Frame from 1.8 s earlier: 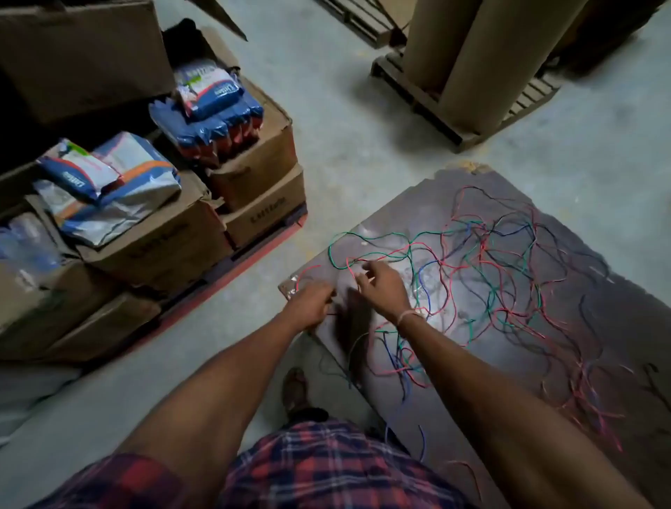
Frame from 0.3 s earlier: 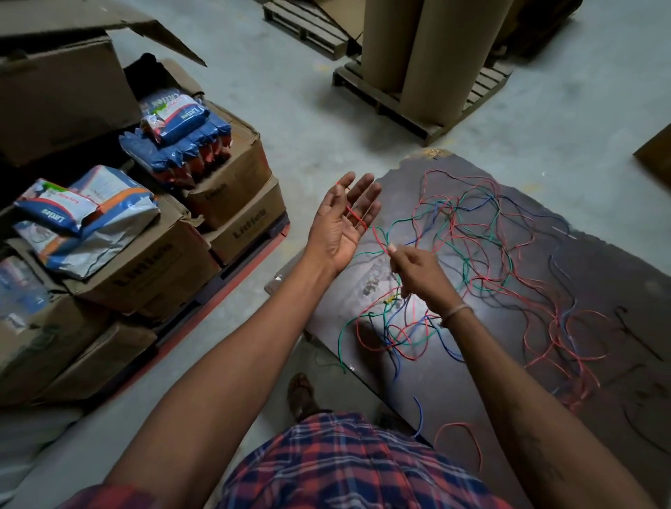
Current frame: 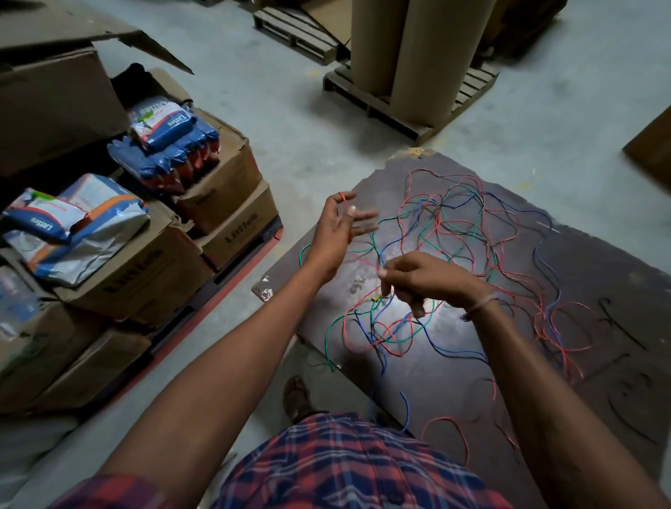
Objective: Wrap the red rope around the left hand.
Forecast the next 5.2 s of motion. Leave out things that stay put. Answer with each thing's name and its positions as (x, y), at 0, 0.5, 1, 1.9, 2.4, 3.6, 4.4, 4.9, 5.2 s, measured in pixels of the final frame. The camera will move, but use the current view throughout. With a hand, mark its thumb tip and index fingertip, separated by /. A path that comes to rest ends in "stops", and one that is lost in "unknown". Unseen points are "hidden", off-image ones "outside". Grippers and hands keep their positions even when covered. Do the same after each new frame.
red rope: (346, 202) (377, 251) (365, 238) (375, 248) (383, 243) (421, 263) (415, 254) (413, 263) (415, 281)
left hand: (353, 206)/(356, 200) (367, 258)/(380, 269) (367, 228)/(377, 221) (373, 247)/(392, 242) (388, 249)/(385, 259) (421, 271)/(420, 283) (415, 249)/(434, 245) (411, 267)/(405, 283) (421, 283)/(394, 297)
right hand: (380, 272)/(388, 292) (418, 196)/(412, 204) (365, 291)/(372, 311) (397, 244)/(402, 255) (404, 311)/(404, 322) (453, 309)/(458, 318) (418, 295)/(417, 326) (467, 267)/(452, 281) (477, 247)/(474, 248)

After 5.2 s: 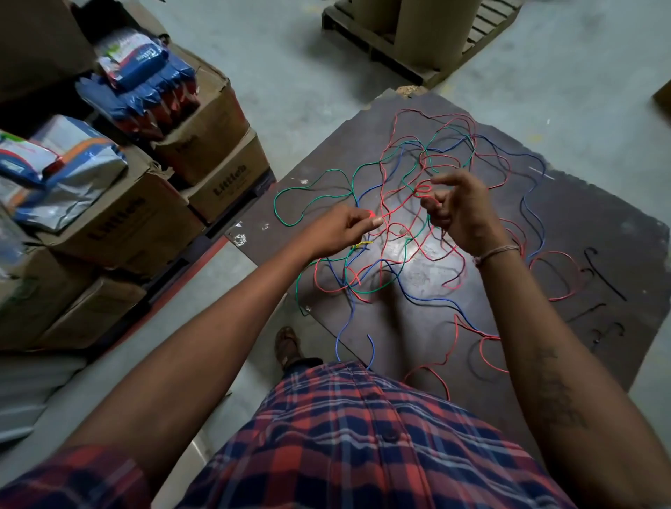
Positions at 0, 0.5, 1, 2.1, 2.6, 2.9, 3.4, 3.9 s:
red rope: (374, 218) (366, 207) (361, 210) (331, 188) (369, 218) (350, 177) (353, 194) (371, 213)
left hand: (380, 220)/(353, 235) (349, 203)/(332, 230) (342, 220)/(346, 238) (329, 173)/(350, 189) (360, 215)/(389, 227) (346, 170)/(374, 172) (354, 200)/(351, 218) (368, 187)/(389, 213)
right hand: (439, 180)/(438, 182) (385, 208)/(383, 224) (407, 183)/(402, 195) (353, 241)/(359, 264) (398, 183)/(398, 193) (372, 229)/(371, 255) (394, 240)/(393, 243) (386, 206)/(376, 233)

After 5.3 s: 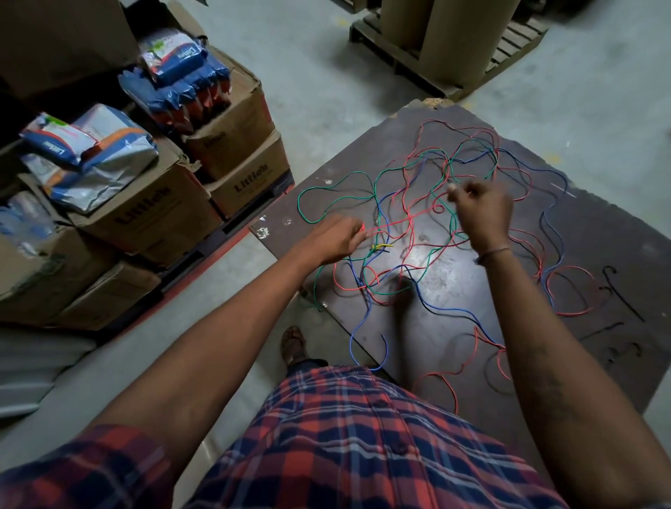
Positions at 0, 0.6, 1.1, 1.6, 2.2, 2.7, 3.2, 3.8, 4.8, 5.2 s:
red rope: (369, 228) (378, 223) (361, 171) (399, 217) (375, 185) (405, 211) (347, 182) (381, 208) (440, 226) (440, 227)
left hand: (365, 229)/(351, 239) (368, 206)/(392, 220) (363, 155)/(371, 156) (394, 206)/(410, 224) (375, 171)/(390, 184) (401, 192)/(421, 218) (333, 135)/(371, 196) (354, 153)/(399, 230) (410, 182)/(468, 232) (444, 194)/(468, 229)
right hand: (449, 185)/(448, 198) (413, 195)/(413, 208) (374, 257)/(380, 276) (436, 183)/(437, 189) (403, 258)/(391, 273) (445, 166)/(440, 179) (351, 242)/(351, 262) (415, 201)/(414, 210) (460, 240)/(453, 249) (444, 273)/(446, 270)

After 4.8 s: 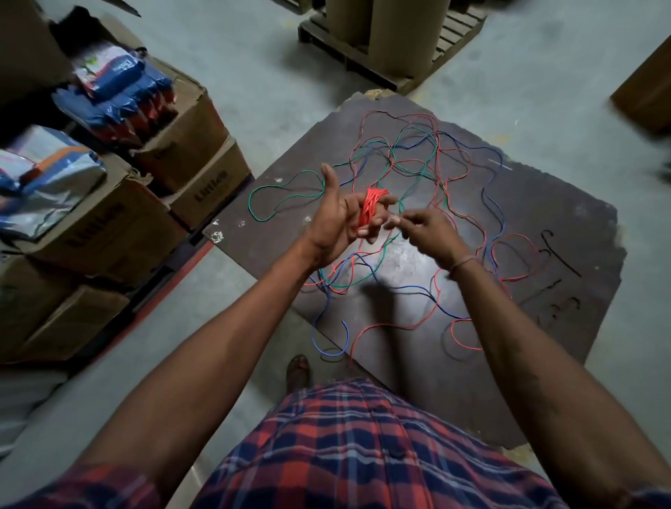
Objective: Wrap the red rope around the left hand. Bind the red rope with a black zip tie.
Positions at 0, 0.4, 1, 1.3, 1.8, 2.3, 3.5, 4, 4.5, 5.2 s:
red rope: (370, 207) (369, 208) (390, 215) (386, 220) (418, 228) (454, 248) (498, 287) (487, 284) (463, 271) (416, 257)
black zip tie: (548, 337) (548, 337) (548, 337) (548, 337) (548, 337) (548, 337) (548, 337) (545, 303) (499, 257) (434, 242)
left hand: (330, 167)/(395, 209) (358, 175)/(397, 207) (382, 206)/(386, 231) (382, 194)/(390, 223) (420, 203)/(417, 224) (456, 221)/(447, 232) (497, 265)/(493, 269) (484, 260)/(482, 266) (460, 248)/(457, 253) (421, 230)/(414, 237)
right hand: (393, 219)/(389, 228) (380, 251)/(382, 248) (403, 203)/(407, 199) (411, 199)/(416, 201) (421, 242)/(436, 229) (454, 260)/(476, 248) (543, 314)/(546, 316) (543, 317)/(538, 321) (523, 268)/(518, 265) (453, 241)/(449, 239)

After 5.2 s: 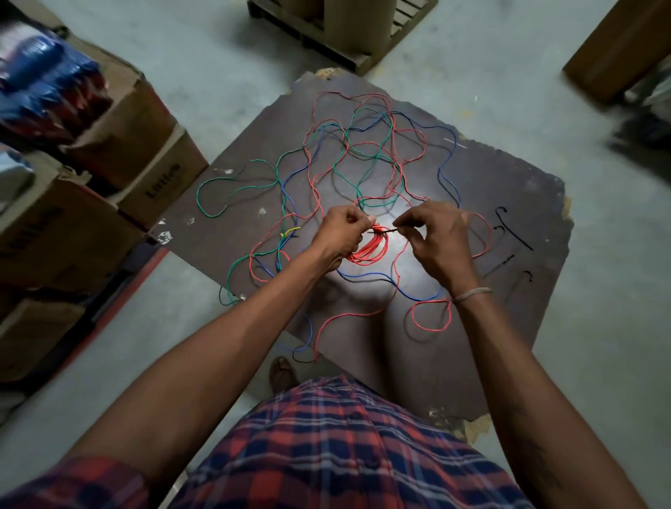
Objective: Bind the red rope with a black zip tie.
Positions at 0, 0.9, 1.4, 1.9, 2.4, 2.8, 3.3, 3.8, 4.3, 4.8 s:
red rope: (370, 246) (354, 236) (343, 236) (330, 226) (330, 228) (330, 229) (330, 232) (329, 231) (306, 240) (281, 257)
black zip tie: (386, 230) (366, 219) (357, 204) (340, 206) (335, 197) (335, 198) (334, 205) (335, 206) (312, 214) (290, 215)
left hand: (373, 217)/(366, 226) (353, 211)/(355, 209) (343, 211)/(341, 212) (329, 197)/(330, 196) (329, 197)/(328, 200) (328, 199)/(328, 202) (332, 207)/(333, 209) (328, 210)/(332, 211) (307, 217)/(309, 216) (274, 226)/(277, 224)
right hand: (404, 227)/(400, 225) (372, 233)/(377, 211) (367, 193)/(390, 182) (355, 197)/(357, 195) (344, 198)/(346, 207) (344, 197)/(345, 201) (337, 201)/(340, 206) (342, 208)/(343, 212) (313, 204)/(315, 205) (316, 183)/(307, 182)

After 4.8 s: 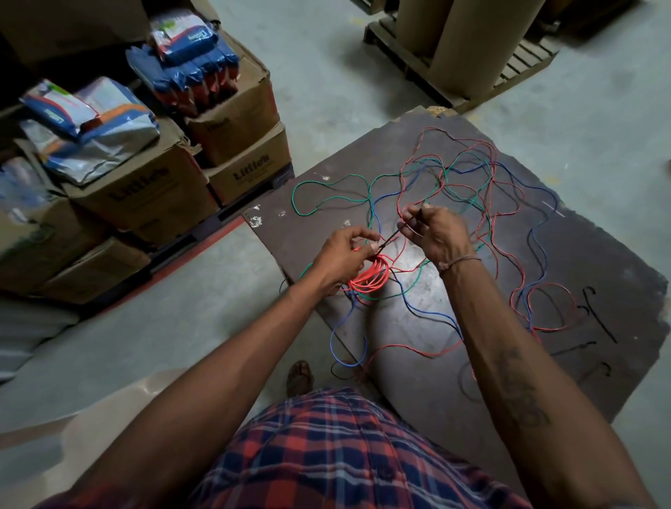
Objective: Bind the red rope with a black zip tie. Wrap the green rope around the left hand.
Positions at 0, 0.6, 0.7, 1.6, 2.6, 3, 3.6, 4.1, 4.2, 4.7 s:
red rope: (370, 274) (323, 265) (301, 252) (285, 213) stops
black zip tie: (391, 237) (338, 230) (295, 233) hidden (262, 212) stops
green rope: (419, 189) (419, 189) (419, 189) (419, 189) (358, 225) (380, 229) (375, 217) (363, 203) (367, 200) (395, 200)
left hand: (373, 244)/(376, 243) (319, 251)/(326, 246) (293, 240)/(298, 234) (282, 213)/(279, 210) (295, 262)/(300, 270) (329, 221)/(332, 235) (357, 200)/(362, 216) (371, 171)/(377, 157) (378, 174)/(376, 154) (397, 190)/(423, 203)
right hand: (421, 215)/(415, 211) (356, 188)/(354, 185) (339, 178)/(339, 182) (326, 258)/(319, 253) (389, 223)/(389, 224) (435, 239)/(439, 242) (394, 260)/(395, 265) (375, 260)/(364, 268) (382, 258)/(375, 261) (453, 145)/(441, 156)

